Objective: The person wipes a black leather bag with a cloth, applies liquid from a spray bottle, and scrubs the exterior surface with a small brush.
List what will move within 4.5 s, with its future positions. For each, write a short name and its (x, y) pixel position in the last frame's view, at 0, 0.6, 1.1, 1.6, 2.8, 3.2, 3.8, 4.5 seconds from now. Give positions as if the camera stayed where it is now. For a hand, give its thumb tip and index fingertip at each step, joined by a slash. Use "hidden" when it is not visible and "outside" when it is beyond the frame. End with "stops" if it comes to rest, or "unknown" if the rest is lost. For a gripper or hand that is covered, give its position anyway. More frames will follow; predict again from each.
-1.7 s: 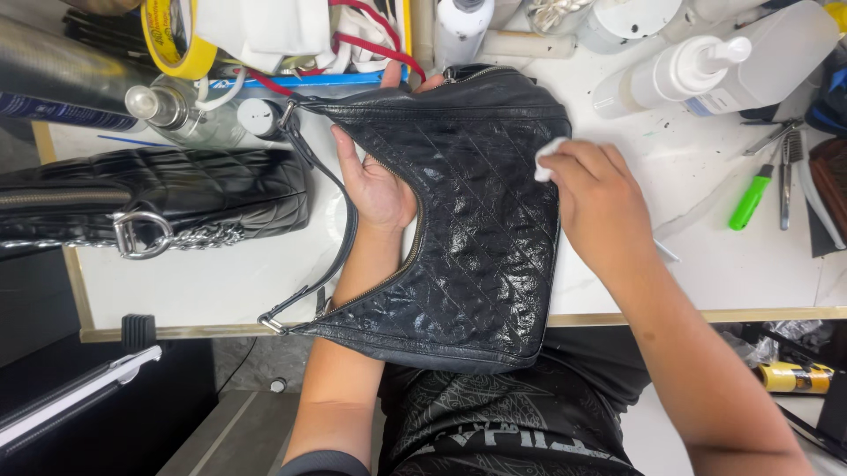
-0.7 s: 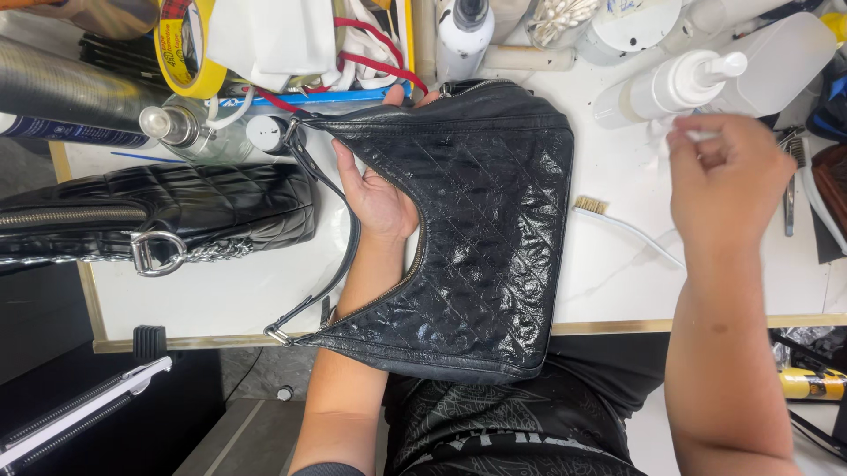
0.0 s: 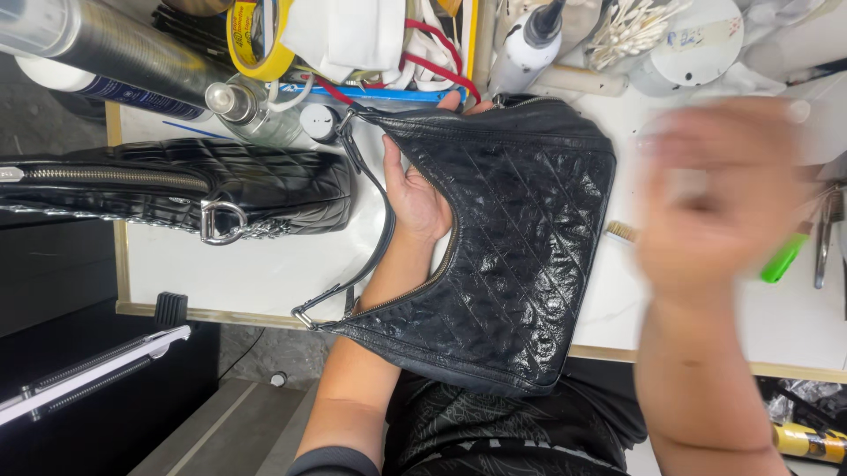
white wiping cloth: hidden (353, 41) (507, 21) (469, 26) hidden (458, 18) (514, 184) (581, 243)
left hand: (380, 135)/(458, 95) (394, 135)/(447, 116) (384, 129)/(463, 98) (384, 128)/(465, 94) (387, 131)/(466, 99) (386, 131)/(465, 101) (387, 138)/(452, 109) (383, 137)/(430, 109)
right hand: (626, 143)/(652, 129) (390, 5)/(404, 21) outside outside unknown

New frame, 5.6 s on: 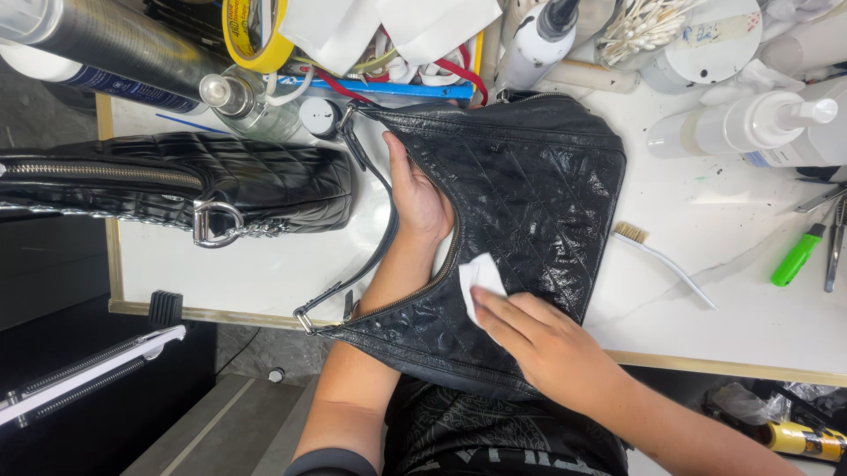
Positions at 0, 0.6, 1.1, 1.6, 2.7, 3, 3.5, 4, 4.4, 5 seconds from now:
white wiping cloth: (482, 282) (576, 185) (431, 126) (545, 209) (534, 333) (450, 335) (361, 318) (532, 238) (436, 329) (523, 322)
left hand: (385, 136)/(433, 109) (386, 124)/(439, 82) (385, 121)/(431, 71) (381, 126)/(426, 80) (381, 128)/(419, 85) (388, 125)/(430, 89) (379, 127)/(419, 92) (385, 122)/(427, 88) stops
right hand: (508, 334)/(484, 299) (573, 196)/(575, 180) (430, 162)/(421, 137) (539, 207)/(546, 184) (541, 340)/(533, 328) (465, 378)/(455, 364) (404, 367)/(369, 337) (550, 270)/(528, 255) (448, 337)/(431, 322) (532, 332)/(524, 319)

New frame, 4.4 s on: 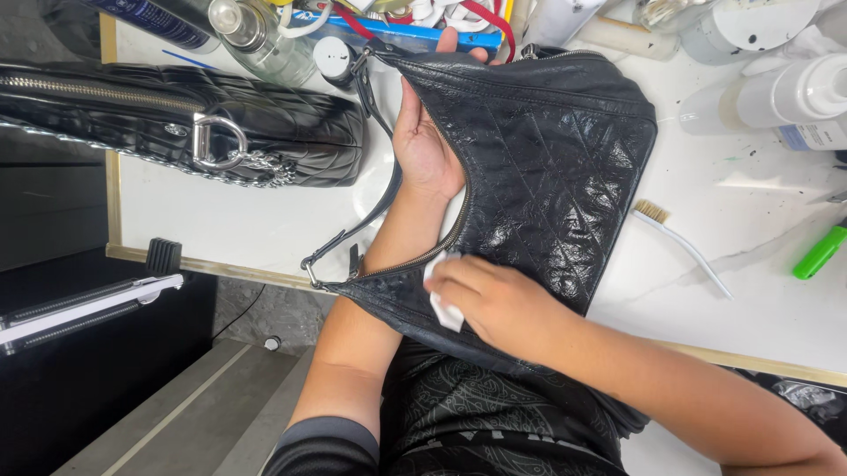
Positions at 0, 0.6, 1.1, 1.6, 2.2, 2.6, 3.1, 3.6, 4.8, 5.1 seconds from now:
black quilted leather shoulder bag: (525, 209) (528, 206) (527, 206) (523, 219) (525, 213) (527, 197) (524, 200) (526, 202) (538, 191) (530, 201)
white wiping cloth: (443, 291) (533, 291) (599, 187) (485, 121) (513, 165) (483, 281) (443, 259) (427, 295) (486, 174) (449, 271)
left hand: (404, 74)/(450, 37) (403, 72)/(451, 35) (402, 74)/(452, 34) (402, 65)/(468, 26) (402, 65)/(477, 24) (400, 62)/(475, 24) (403, 67)/(474, 35) (397, 65)/(471, 30) (405, 64)/(476, 35) (403, 64)/(474, 36)
right hand: (455, 300)/(438, 284) (542, 302)/(534, 288) (597, 202)/(591, 189) (495, 152)/(485, 129) (524, 182)/(513, 167) (491, 323)/(476, 295) (449, 280)/(443, 263) (443, 330)/(423, 309) (488, 230)/(475, 191) (465, 306)/(443, 276)

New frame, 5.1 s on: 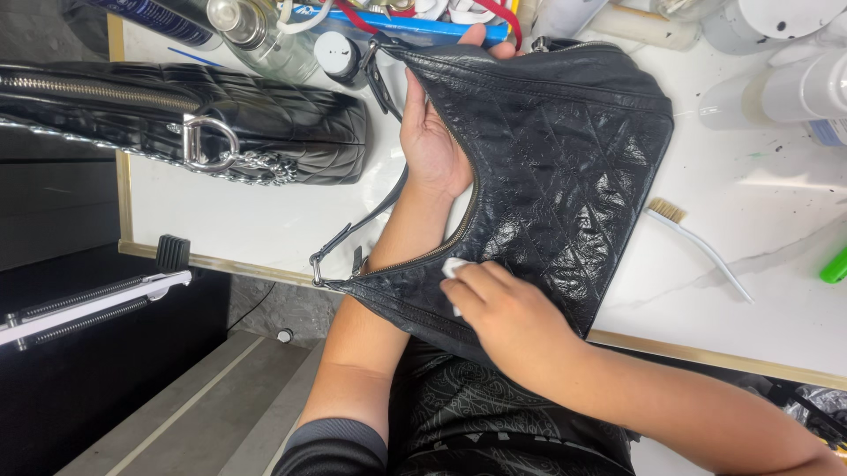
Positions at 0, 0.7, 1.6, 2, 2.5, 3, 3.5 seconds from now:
black quilted leather shoulder bag: (537, 205) (535, 207) (541, 204) (539, 204) (540, 202) (539, 211) (537, 235)
white wiping cloth: (454, 276) (545, 307) (557, 309) (643, 114) (451, 228) (592, 302) (654, 304)
left hand: (407, 66)/(481, 37) (406, 67)/(478, 38) (415, 66)/(482, 38) (412, 64)/(483, 36) (415, 64)/(482, 36) (479, 126)/(490, 121) (481, 177)/(506, 178)
right hand: (470, 312)/(448, 281) (563, 327)/(548, 317) (570, 332)/(557, 315) (630, 136)/(629, 131) (454, 284)/(432, 251) (617, 295)/(594, 285) (613, 283)/(623, 267)

